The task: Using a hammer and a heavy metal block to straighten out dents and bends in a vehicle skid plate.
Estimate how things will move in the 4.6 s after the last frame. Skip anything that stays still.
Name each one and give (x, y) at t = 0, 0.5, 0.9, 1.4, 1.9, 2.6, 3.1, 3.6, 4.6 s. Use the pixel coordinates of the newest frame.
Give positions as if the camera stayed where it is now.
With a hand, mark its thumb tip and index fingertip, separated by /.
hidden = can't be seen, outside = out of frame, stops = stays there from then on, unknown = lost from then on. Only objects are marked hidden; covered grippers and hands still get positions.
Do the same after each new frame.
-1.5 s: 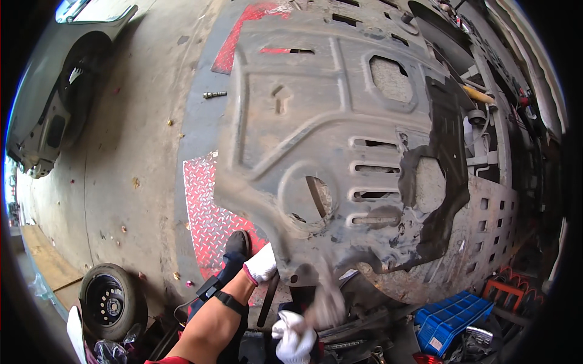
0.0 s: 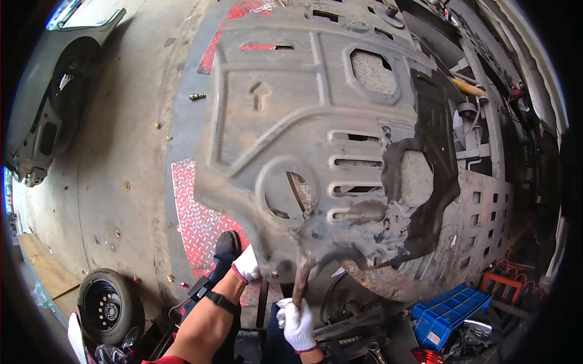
small claw hammer: (302, 273) (311, 266) (292, 272) (342, 276) (338, 261) (332, 265) (340, 280) (327, 272) (366, 343)
heavy block-headed sledgehammer: (263, 293) (257, 292) (272, 293) (272, 294) (281, 292) (279, 294) (273, 291) (278, 292) (342, 332)
left hand: (278, 261)/(284, 244) (263, 245)/(270, 239) (283, 242)/(288, 223) (277, 256)/(286, 246) (287, 249)/(296, 240) (286, 250)/(293, 243) (286, 244)/(293, 237) (288, 237)/(295, 232) (350, 335)/(346, 327)
right hand: (289, 307)/(283, 306) (306, 295)/(303, 299) (311, 298)/(324, 300) (336, 307)/(323, 308) (339, 290)/(328, 298) (335, 292)/(329, 298) (333, 307)/(329, 309) (331, 297)/(322, 302) outside

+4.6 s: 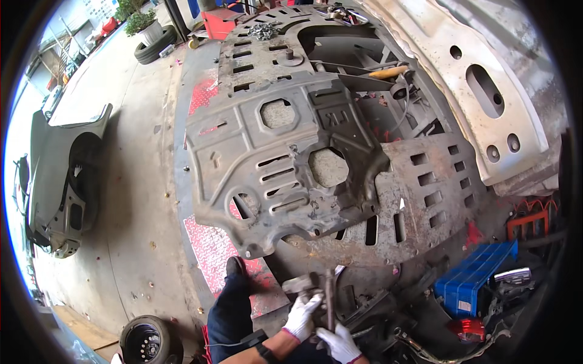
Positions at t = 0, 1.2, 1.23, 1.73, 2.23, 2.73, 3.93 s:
small claw hammer: (330, 302) (405, 242) (405, 243) (413, 242) (330, 243) (278, 231) (242, 225)
heavy block-headed sledgehammer: (303, 293) (394, 236) (394, 237) (395, 233) (391, 230) (391, 230) (395, 237)
left hand: (315, 298)/(313, 293) (210, 231)/(209, 232) (209, 231)/(208, 232) (201, 235)/(202, 237) (291, 258)/(287, 250) (293, 251)/(291, 250) (255, 237)/(252, 242)
right hand: (319, 329)/(316, 327) (393, 266)/(403, 259) (393, 266)/(403, 259) (401, 262)/(406, 258) (328, 269)/(335, 264) (286, 270)/(293, 252) (391, 253)/(400, 243)

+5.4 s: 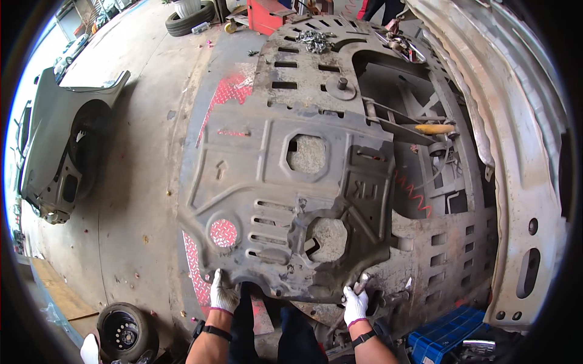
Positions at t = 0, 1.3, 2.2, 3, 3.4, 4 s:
grey metal skid plate: (291, 202) (163, 64) (364, 111) (332, 183) (319, 197) (311, 195)
small claw hammer: (351, 300) hidden hidden hidden hidden (372, 299)
left hand: (217, 270)/(222, 269) (57, 289)/(27, 238) outside/(517, 317) (405, 294)/(428, 274) (373, 289)/(392, 278) (326, 269)/(329, 250)
right hand: (345, 288)/(350, 283) (230, 243)/(222, 243) (226, 246)/(218, 247) (328, 282)/(320, 282) (302, 330)/(296, 331) (352, 312)/(349, 299)

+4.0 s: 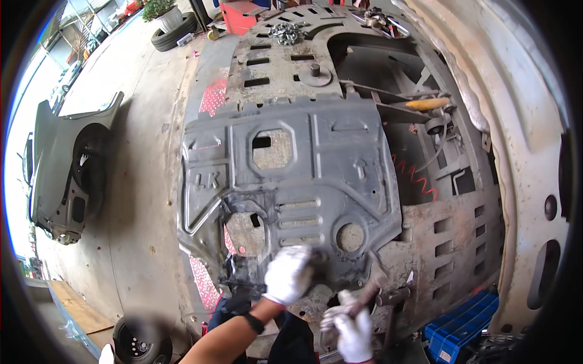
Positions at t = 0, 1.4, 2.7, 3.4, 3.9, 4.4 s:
grey metal skid plate: (284, 191) (273, 184) (271, 191) (271, 189) (269, 192) (268, 194)
small claw hammer: (360, 300) (336, 264) (294, 231) (300, 229) (293, 229) (347, 284)
left hand: (309, 269)/(309, 249) (271, 273)/(262, 250) (270, 276)/(262, 254) (268, 273)/(261, 251) (268, 273)/(261, 252) (261, 290)/(255, 271)
right hand: (336, 316)/(334, 301) (299, 270)/(293, 271) (290, 259)/(284, 270) (293, 257)/(283, 269) (293, 256)/(286, 271) (338, 311)/(332, 319)

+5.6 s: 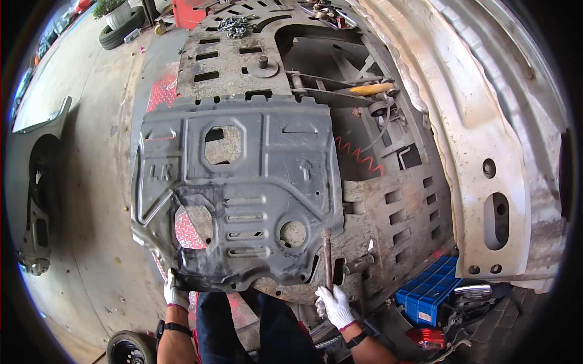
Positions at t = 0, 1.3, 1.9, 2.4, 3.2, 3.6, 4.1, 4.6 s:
grey metal skid plate: (235, 187) (239, 188) (236, 186) (241, 185) (220, 191) (54, 165) (29, 171) (250, 149)
small claw hammer: (328, 262) (383, 254) (379, 262) (379, 262) (379, 262) (379, 262) (379, 262) hidden
left hand: (170, 270)/(175, 268) (176, 266)/(177, 264) (170, 255)/(172, 253) (173, 254)/(176, 255) (136, 249)/(138, 252) unknown
right hand: (319, 289)/(320, 293) (378, 272)/(386, 273) (324, 270)/(330, 264) (313, 263)/(324, 262) (318, 263)/(318, 260) (225, 269)/(214, 269) unknown

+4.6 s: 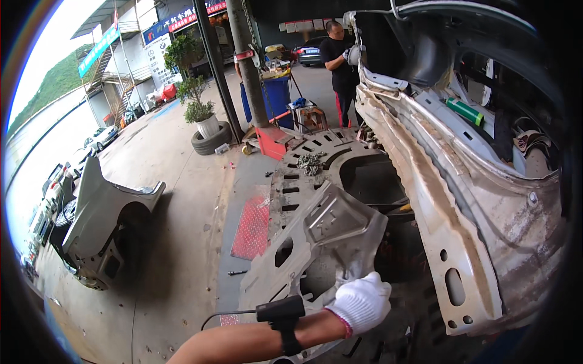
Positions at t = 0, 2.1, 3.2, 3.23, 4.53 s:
grey metal skid plate: (310, 259) (315, 300) (323, 296) stops
small claw hammer: hidden (415, 334) (224, 271) (221, 268) (246, 224)
heavy block-headed sledgehammer: (394, 350) (394, 350) outside outside (359, 328)
left hand: (385, 300)/(378, 296) outside (226, 291)/(226, 293) (222, 287)/(222, 288) (242, 242)/(242, 244)

